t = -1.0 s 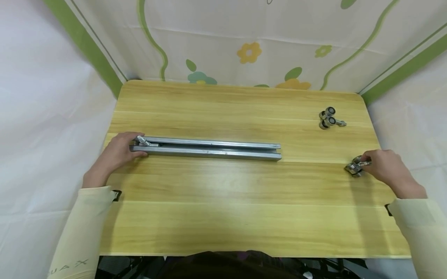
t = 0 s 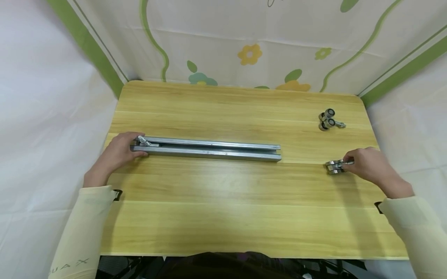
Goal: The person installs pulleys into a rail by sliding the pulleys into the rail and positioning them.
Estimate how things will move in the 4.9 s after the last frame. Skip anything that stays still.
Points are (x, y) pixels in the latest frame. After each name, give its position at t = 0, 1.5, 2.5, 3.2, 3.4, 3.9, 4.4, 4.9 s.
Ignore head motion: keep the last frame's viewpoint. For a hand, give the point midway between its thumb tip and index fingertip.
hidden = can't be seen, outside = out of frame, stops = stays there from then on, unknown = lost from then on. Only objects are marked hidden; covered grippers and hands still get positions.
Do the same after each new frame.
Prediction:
metal four-wheel pulley with bolt: (337, 166) (291, 156) (286, 156) (278, 152) (276, 151) (270, 151) (265, 151) (258, 150)
right hand: (346, 166) (294, 154) (286, 152) (278, 152) (275, 152) (270, 151) (263, 152) (257, 151)

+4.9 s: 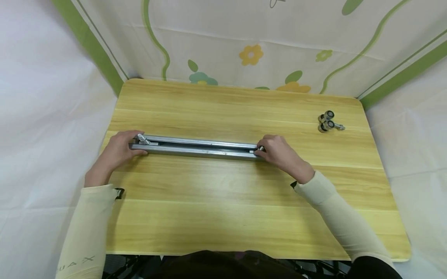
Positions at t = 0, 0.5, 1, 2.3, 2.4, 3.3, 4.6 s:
metal four-wheel pulley with bolt: (258, 150) (250, 150) (241, 150) (221, 148) (219, 148) (207, 147) (208, 145)
right hand: (257, 152) (248, 151) (239, 151) (220, 149) (218, 149) (206, 148) (211, 139)

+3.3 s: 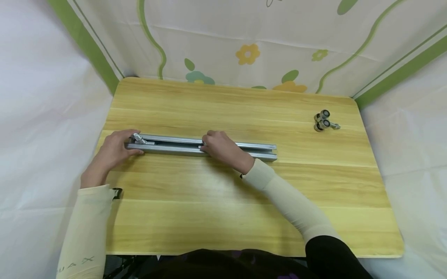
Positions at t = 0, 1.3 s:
right hand: (203, 147) (208, 138)

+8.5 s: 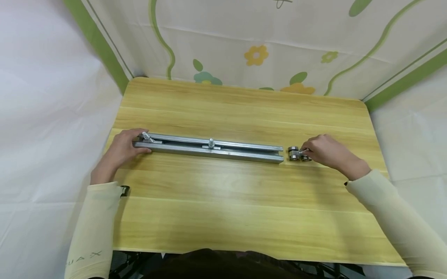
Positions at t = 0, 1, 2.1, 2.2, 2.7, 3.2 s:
metal four-wheel pulley with bolt: (299, 154) (290, 157) (277, 152) (275, 153) (268, 152) hidden
right hand: (305, 154) (294, 157) (278, 154) (277, 154) (269, 153) unknown

